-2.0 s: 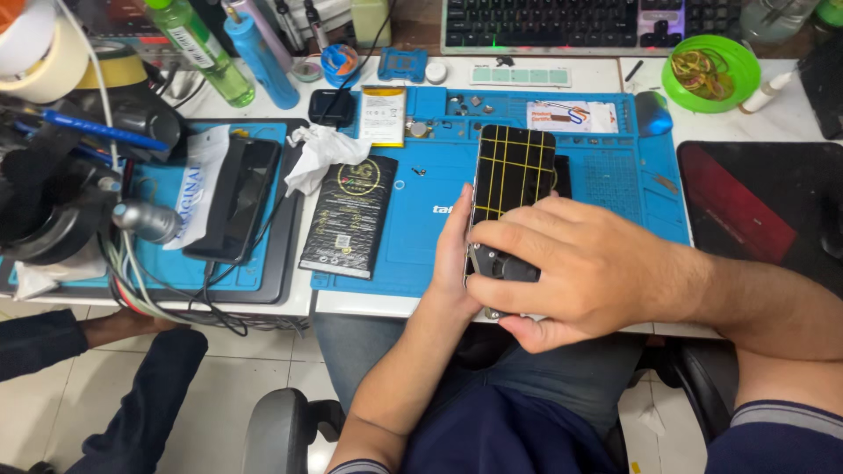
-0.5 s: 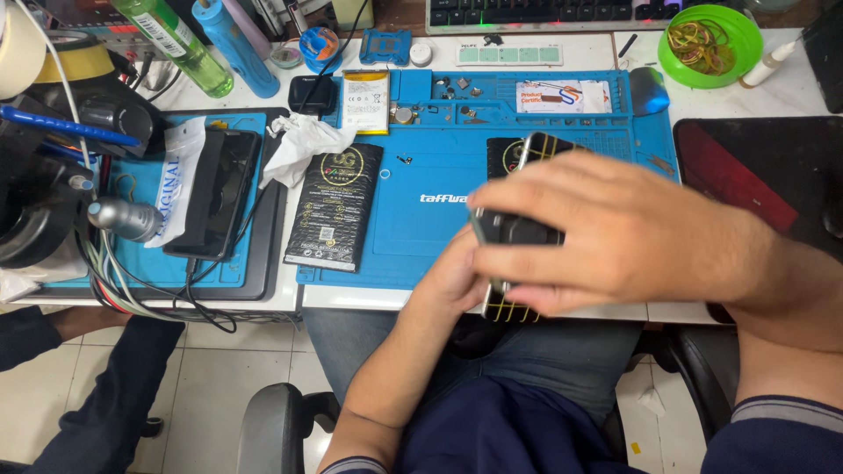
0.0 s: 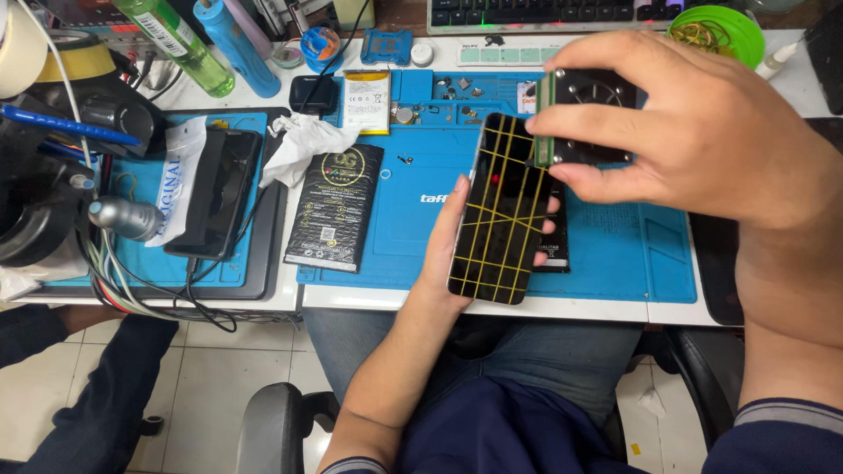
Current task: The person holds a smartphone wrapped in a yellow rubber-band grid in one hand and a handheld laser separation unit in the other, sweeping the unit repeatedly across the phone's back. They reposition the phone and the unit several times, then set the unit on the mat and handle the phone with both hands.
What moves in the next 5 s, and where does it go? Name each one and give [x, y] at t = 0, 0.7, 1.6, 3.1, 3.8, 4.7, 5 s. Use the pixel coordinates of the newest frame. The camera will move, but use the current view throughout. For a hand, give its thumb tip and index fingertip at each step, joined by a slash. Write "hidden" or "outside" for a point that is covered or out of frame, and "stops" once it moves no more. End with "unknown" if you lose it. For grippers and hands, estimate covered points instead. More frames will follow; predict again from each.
smartphone wrapped in yellow rubber bands: [501, 208] [507, 202] [511, 209] [511, 210] [526, 226] [521, 222] [517, 208]
black and green handheld unit with fan: [586, 120] [521, 263] [619, 126] [596, 192] [563, 157] [554, 170] [596, 126]
left hand: [460, 174]/[536, 172] [456, 181]/[502, 170] [464, 184]/[538, 175] [468, 193]/[520, 175] [499, 203]/[536, 184] [486, 193]/[542, 198] [474, 181]/[545, 173]
right hand: [564, 169]/[543, 122] [526, 317]/[490, 279] [598, 191]/[577, 130] [581, 246]/[549, 199] [552, 212]/[530, 169] [540, 221]/[515, 183] [578, 173]/[559, 125]

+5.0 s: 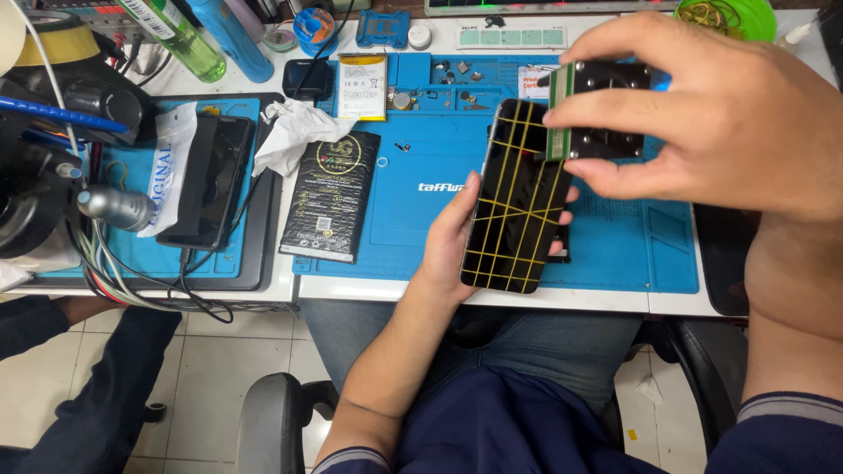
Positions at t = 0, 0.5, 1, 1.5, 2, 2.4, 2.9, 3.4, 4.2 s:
black and green handheld unit with fan: [599, 112] [526, 247] [582, 118] [506, 285] [568, 109] [519, 237] [551, 138] [510, 267] [531, 203]
left hand: [473, 169]/[546, 161] [468, 181]/[510, 167] [466, 176]/[535, 170] [471, 176]/[521, 153] [485, 182]/[532, 156] [467, 169]/[507, 150] [480, 180]/[524, 156] [470, 172]/[529, 171] [466, 176]/[505, 160]
right hand: [579, 161]/[560, 112] [527, 306]/[495, 266] [561, 169]/[545, 122] [508, 339]/[480, 306] [545, 160]/[533, 117] [524, 286]/[495, 255] [542, 192]/[519, 154] [517, 316]/[481, 281] [524, 254]/[502, 217]

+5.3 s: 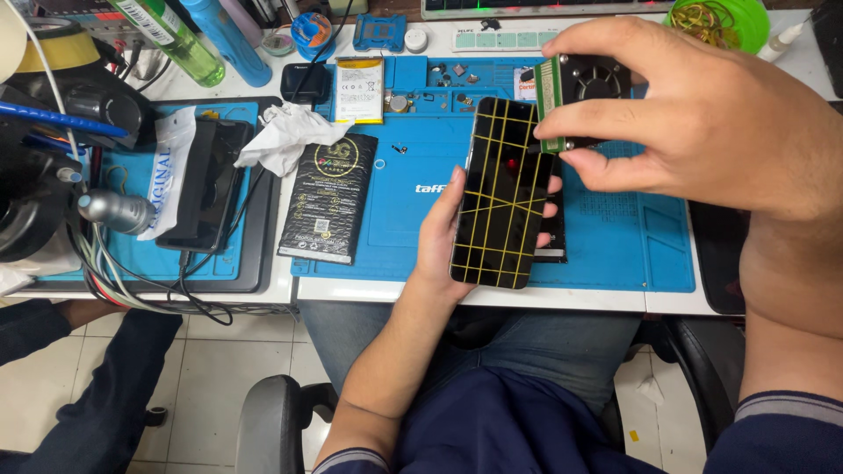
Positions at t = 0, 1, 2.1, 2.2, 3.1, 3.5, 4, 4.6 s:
smartphone wrapped in yellow rubber bands: [503, 194] [519, 204] [518, 204] [512, 197] [496, 203] [495, 211] [492, 209] [495, 199]
black and green handheld unit with fan: [584, 103] [548, 156] [543, 163] [568, 115] [635, 112] [634, 126] [627, 156] [601, 157]
left hand: [455, 166]/[531, 157] [486, 184]/[525, 151] [481, 181]/[518, 156] [474, 171]/[534, 159] [432, 177]/[521, 167] [436, 179]/[520, 174] [432, 178]/[516, 173] [429, 185]/[523, 168]
right hand: [573, 157]/[551, 127] [545, 217]/[522, 182] [548, 221]/[523, 189] [557, 168]/[541, 137] [625, 168]/[634, 75] [624, 181]/[632, 91] [623, 215]/[620, 136] [591, 202]/[581, 138]

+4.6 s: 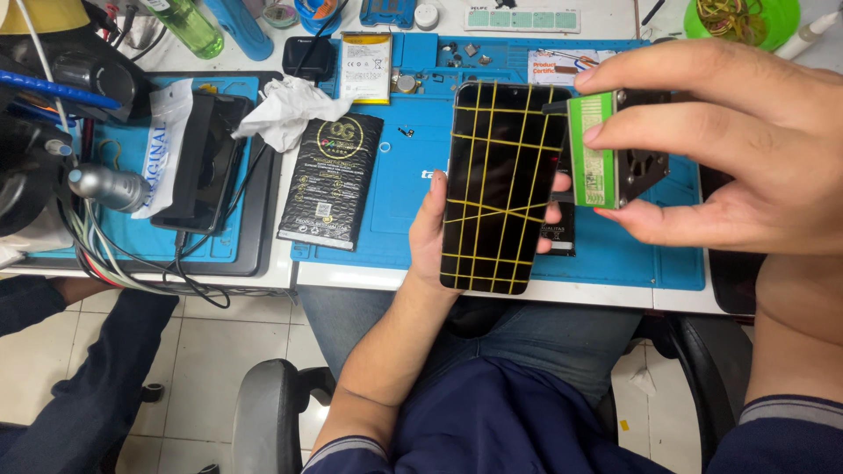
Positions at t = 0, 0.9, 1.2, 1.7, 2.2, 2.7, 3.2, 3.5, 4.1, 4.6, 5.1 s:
smartphone wrapped in yellow rubber bands: [502, 188] [534, 201] [531, 203] [520, 198] [523, 196] [538, 201] [538, 213] [537, 215] [536, 214] [530, 213] [521, 211]
black and green handheld unit with fan: [619, 149] [626, 152] [620, 157] [612, 161] [607, 162] [603, 185] [691, 130] [692, 150] [703, 148] [710, 148] [704, 157]
left hand: [434, 171]/[532, 157] [487, 212]/[528, 144] [493, 202]/[537, 166] [481, 195]/[527, 157] [486, 193]/[527, 158] [500, 205]/[528, 167] [467, 193]/[558, 176] [464, 195]/[558, 181] [465, 192]/[558, 182] [465, 180]/[553, 178] [463, 171]/[550, 180]
right hand: [604, 196]/[601, 128] [615, 202]/[611, 133] [610, 204]/[608, 139] [604, 208]/[596, 143] [605, 213]/[587, 150] [602, 229]/[588, 165] [682, 206]/[683, 102] [688, 224]/[691, 124] [706, 227]/[698, 125] [715, 228]/[713, 126] [713, 239]/[704, 134]

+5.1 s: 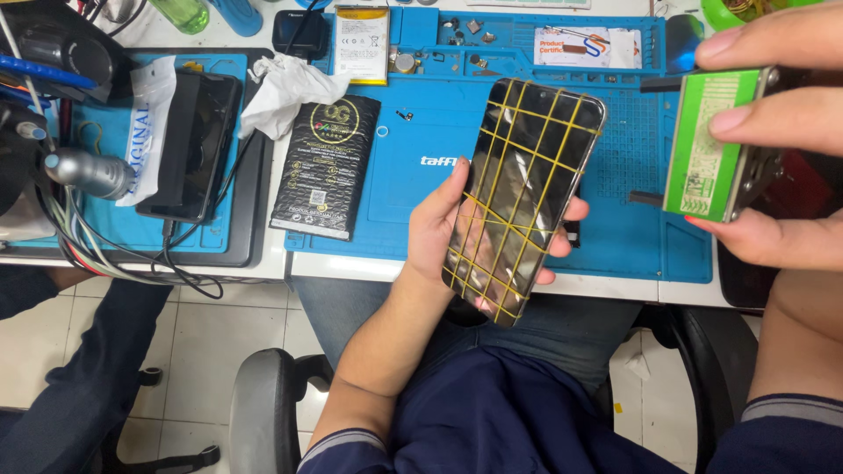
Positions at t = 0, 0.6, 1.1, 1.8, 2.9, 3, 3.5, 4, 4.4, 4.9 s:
smartphone wrapped in yellow rubber bands: [523, 199] [511, 196] [506, 194] [495, 174] [507, 176] [506, 175] [518, 165] [522, 164] [505, 174] [558, 193]
black and green handheld unit with fan: [718, 145] [695, 161] [676, 170] [655, 175] [646, 187] [647, 188] [559, 279] [531, 184] [539, 116] [572, 240]
left hand: [464, 156]/[554, 167] [456, 153]/[542, 160] [456, 150]/[539, 155] [431, 165]/[517, 123] [492, 212]/[465, 102] [491, 209]/[464, 100] [471, 148]/[508, 110] [472, 144]/[519, 134] [460, 151]/[511, 144] [506, 167]/[555, 178]
right hand: [722, 230]/[721, 121] [688, 240]/[687, 148] [668, 238]/[663, 159] [651, 245]/[639, 166] [652, 257]/[625, 180] [651, 257]/[624, 178] [583, 331]/[533, 274] [530, 225]/[508, 167] [513, 178]/[497, 110] [536, 266]/[549, 218]

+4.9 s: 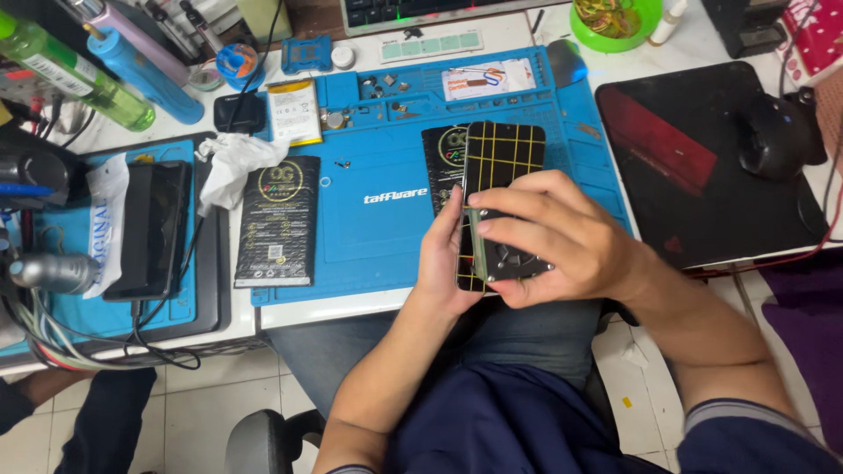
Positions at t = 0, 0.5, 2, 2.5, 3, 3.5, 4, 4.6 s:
black and green handheld unit with fan: [512, 242] [514, 228] [505, 220] [499, 225] [656, 147] [671, 181] [660, 203] [656, 206]
left hand: [451, 192]/[496, 192] [458, 196]/[502, 190] [462, 193]/[524, 183] [452, 191]/[519, 184] [447, 193]/[525, 182] [446, 195]/[525, 181] [454, 205]/[529, 191] [454, 205]/[529, 189]
right hand: [490, 273]/[485, 226] [493, 261]/[498, 209] outside [499, 278]/[514, 170] [606, 206]/[653, 114] [623, 233]/[631, 167] [627, 262]/[659, 146] [614, 257]/[660, 139]

